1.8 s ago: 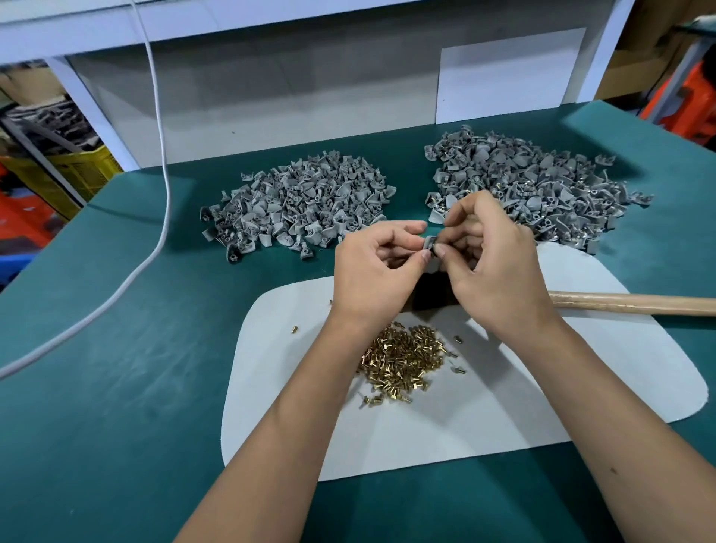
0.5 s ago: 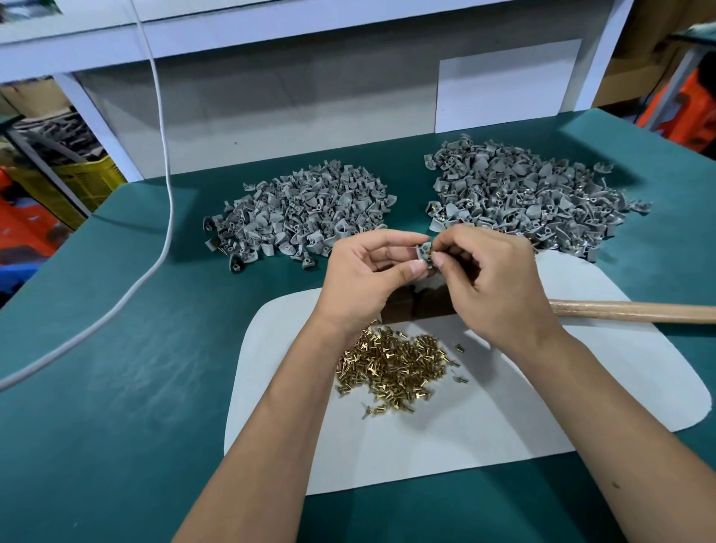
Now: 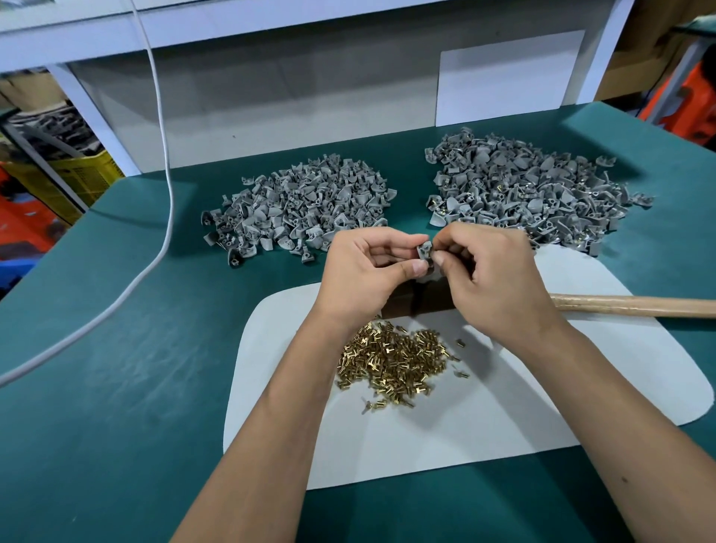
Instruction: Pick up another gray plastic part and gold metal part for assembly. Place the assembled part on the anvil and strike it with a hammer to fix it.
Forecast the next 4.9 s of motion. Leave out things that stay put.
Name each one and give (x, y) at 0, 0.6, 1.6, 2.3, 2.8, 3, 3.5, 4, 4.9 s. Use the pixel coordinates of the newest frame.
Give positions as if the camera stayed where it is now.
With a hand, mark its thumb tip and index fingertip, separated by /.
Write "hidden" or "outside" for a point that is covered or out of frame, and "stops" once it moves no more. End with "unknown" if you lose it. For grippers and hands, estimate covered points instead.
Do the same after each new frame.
wooden-handled hammer: (599, 303) (599, 303) (458, 215) (663, 284) (436, 229) (453, 183) (711, 308) (435, 230) (593, 322)
small gray plastic part: (425, 252) (427, 245) (426, 266) (424, 265) (421, 268) (424, 264) (422, 265) (418, 267) (427, 265)
left hand: (422, 272)/(424, 240) (429, 263)/(425, 241) (414, 273)/(416, 269) (411, 273)/(413, 264) (408, 272)/(410, 262) (410, 272)/(410, 263) (410, 271)/(410, 262) (407, 271)/(407, 264) (412, 266)/(416, 264)
right hand: (443, 254)/(437, 255) (444, 235)/(435, 240) (465, 229)/(482, 254) (441, 214)/(459, 235) (441, 235)/(465, 258) (447, 204)/(463, 226) (444, 215)/(466, 240) (440, 230)/(462, 254) (506, 299)/(516, 292)

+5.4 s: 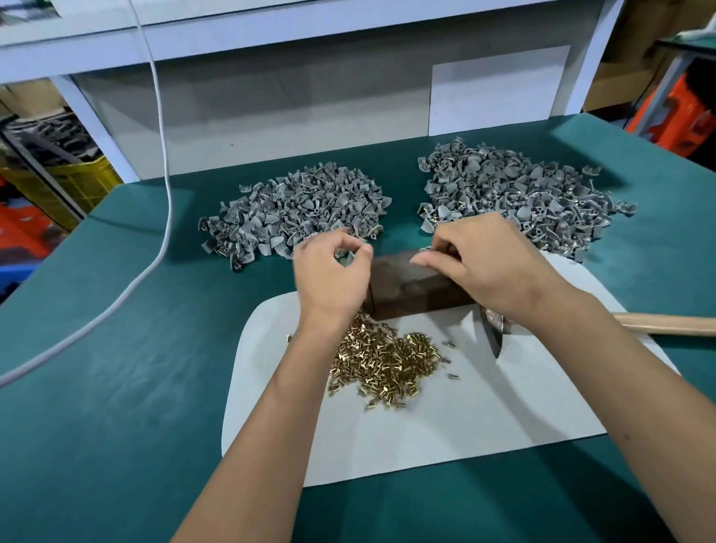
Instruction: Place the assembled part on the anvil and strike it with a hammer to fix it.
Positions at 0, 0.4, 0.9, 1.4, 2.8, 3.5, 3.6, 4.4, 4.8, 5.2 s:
wooden-handled hammer: (626, 322) (626, 322) (626, 322) (626, 322) (495, 274) (603, 284) (601, 257) (630, 277) (675, 291) (590, 312)
small gray plastic part: (425, 251) (416, 258) (421, 256) (425, 258) (415, 271) (416, 274) (415, 271) (415, 269) (422, 258) (418, 252)
small gold rivet: hidden hidden (421, 256) hidden (413, 268) (414, 269) (414, 270) (413, 266) (416, 263) (420, 259)
left hand: (366, 245)/(371, 251) (413, 271)/(414, 251) (412, 269)/(410, 252) (419, 259)/(415, 257) (405, 275)/(405, 268) (404, 277)/(404, 271) (403, 275)/(404, 272) (404, 272)/(404, 268) (399, 264)/(409, 250) (394, 261)/(405, 245)
right hand: (408, 251)/(434, 262) (415, 272)/(429, 255) (420, 268)/(429, 249) (412, 265)/(428, 258) (516, 281)/(515, 289) (429, 234)/(443, 241) (433, 211)/(445, 219) (453, 240)/(474, 249) (505, 318)/(507, 304) (411, 269)/(415, 244)

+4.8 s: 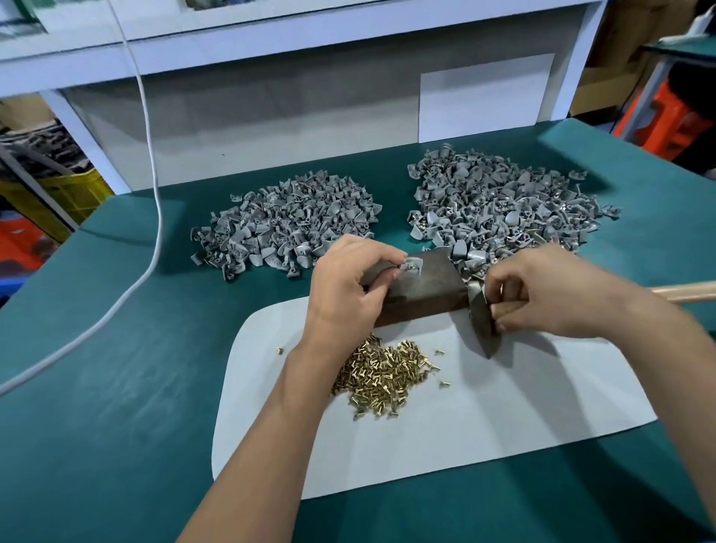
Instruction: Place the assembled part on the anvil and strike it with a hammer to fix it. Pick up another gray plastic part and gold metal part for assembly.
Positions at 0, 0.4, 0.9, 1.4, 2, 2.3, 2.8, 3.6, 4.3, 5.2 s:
wooden-handled hammer: (660, 294) (583, 315) stops
small gray plastic part: (411, 266) (406, 261) (414, 260) (415, 264) (466, 236) hidden hidden hidden hidden hidden
small gray plastic part: hidden hidden hidden hidden hidden hidden hidden hidden (288, 276) (290, 249)
left hand: (389, 272)/(397, 259) (383, 270)/(394, 254) (406, 272)/(405, 256) (404, 268)/(405, 263) (359, 232)/(358, 232) (278, 269)/(286, 255) (273, 279)/(295, 255) (299, 279)/(293, 264) (295, 284)/(289, 267) (294, 253)/(284, 244)
right hand: (494, 324)/(495, 311) (400, 277)/(403, 253) (428, 268)/(422, 253) (419, 273)/(420, 261) (452, 242)/(460, 218) (431, 255)/(427, 234) (302, 323)/(293, 316) (326, 279)/(325, 275) (332, 253)/(325, 255) (320, 264)/(318, 258)

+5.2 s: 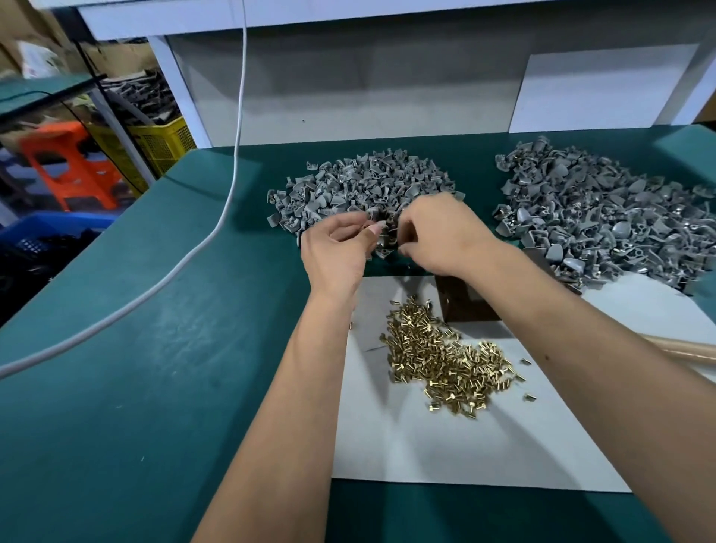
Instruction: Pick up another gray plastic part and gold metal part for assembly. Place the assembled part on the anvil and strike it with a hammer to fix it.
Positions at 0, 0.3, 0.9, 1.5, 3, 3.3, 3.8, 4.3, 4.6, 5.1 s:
wooden-handled hammer: (685, 350) (685, 350) (685, 350) (685, 350) (685, 350) (685, 350) (685, 350) (685, 350) (563, 336) (580, 236)
small gray plastic part: (374, 225) (359, 225) (435, 215) (509, 259) (516, 249) (517, 252) (521, 258) (511, 263) (493, 270) (489, 268)
small gold rivet: hidden hidden hidden (518, 263) hidden (523, 256) (525, 261) (519, 263) (506, 264) (488, 266)
left hand: (377, 230)/(369, 219) (367, 225)/(353, 215) (438, 231)/(439, 204) (504, 278)/(507, 243) (508, 262)/(505, 236) (516, 274)/(512, 245) (520, 278)/(526, 254) (522, 283)/(514, 252) (488, 268)/(490, 261) (478, 272)/(475, 269)
right hand: (400, 246)/(399, 240) (416, 257)/(408, 251) (463, 246)/(457, 243) (523, 263)/(543, 244) (538, 251)/(534, 248) (540, 249)/(538, 251) (542, 259)/(539, 260) (531, 260)/(521, 260) (599, 357)/(598, 332) (613, 246)/(621, 266)

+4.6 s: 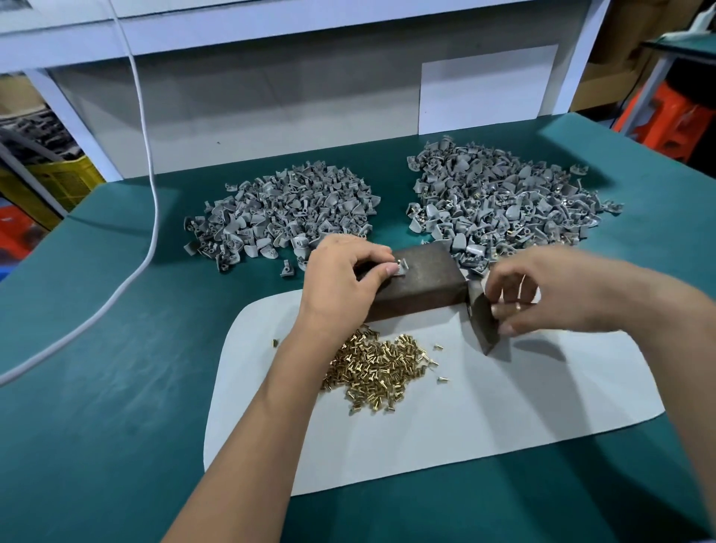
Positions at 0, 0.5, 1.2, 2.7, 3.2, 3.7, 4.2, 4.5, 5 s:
wooden-handled hammer: (483, 316) (478, 224) (606, 273) (432, 204) (420, 223) (417, 218) (592, 293) (596, 312) (595, 313)
small gray plastic part: (399, 268) (397, 266) (397, 266) (392, 259) (390, 263) (391, 269) (388, 269) stops
left hand: (395, 266)/(395, 260) (388, 271)/(385, 269) (388, 272)/(387, 271) (381, 265)/(382, 271) (378, 264)/(381, 270) (381, 263)/(386, 257) (380, 264)/(383, 258) stops
right hand: (499, 332)/(495, 309) (490, 231)/(497, 248) (423, 228)/(439, 241) (432, 215)/(446, 232) (424, 232)/(439, 253) (417, 230)/(434, 245) (417, 232)/(433, 245) (411, 234)/(428, 245) (407, 232)/(422, 244)

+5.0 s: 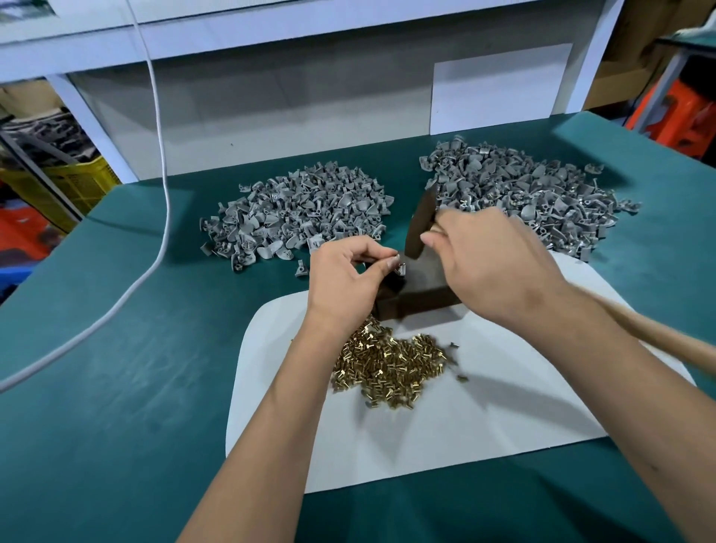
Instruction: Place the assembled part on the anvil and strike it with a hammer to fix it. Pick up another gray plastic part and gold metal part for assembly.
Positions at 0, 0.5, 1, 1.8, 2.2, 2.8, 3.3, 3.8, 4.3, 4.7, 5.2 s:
wooden-handled hammer: (615, 312) (622, 304) (431, 193) (498, 276) (680, 269) (585, 298) stops
small gray plastic part: (401, 268) (399, 268) (403, 266) (406, 264) (411, 266) (446, 250) hidden hidden hidden hidden hidden
small gray plastic part: hidden hidden hidden hidden hidden hidden (299, 271) (292, 268) (305, 236) (400, 243) (415, 255)
left hand: (393, 264)/(395, 260) (393, 261)/(396, 253) (391, 265)/(394, 265) (393, 266)/(399, 270) (399, 265)/(403, 270) (361, 236)/(372, 241) (293, 278)/(298, 276) (298, 273)/(289, 260) (309, 241)/(301, 220) (404, 254)/(399, 225) (422, 273)/(407, 245)
right hand: (424, 231)/(439, 243) (429, 227)/(441, 239) (430, 208)/(441, 219) (485, 293)/(490, 285) (509, 327)/(511, 316) (439, 260)/(444, 245) (345, 311)/(347, 306) (319, 328)/(303, 327) (328, 280)/(329, 280) (437, 245)/(427, 234) (428, 256)/(429, 241)

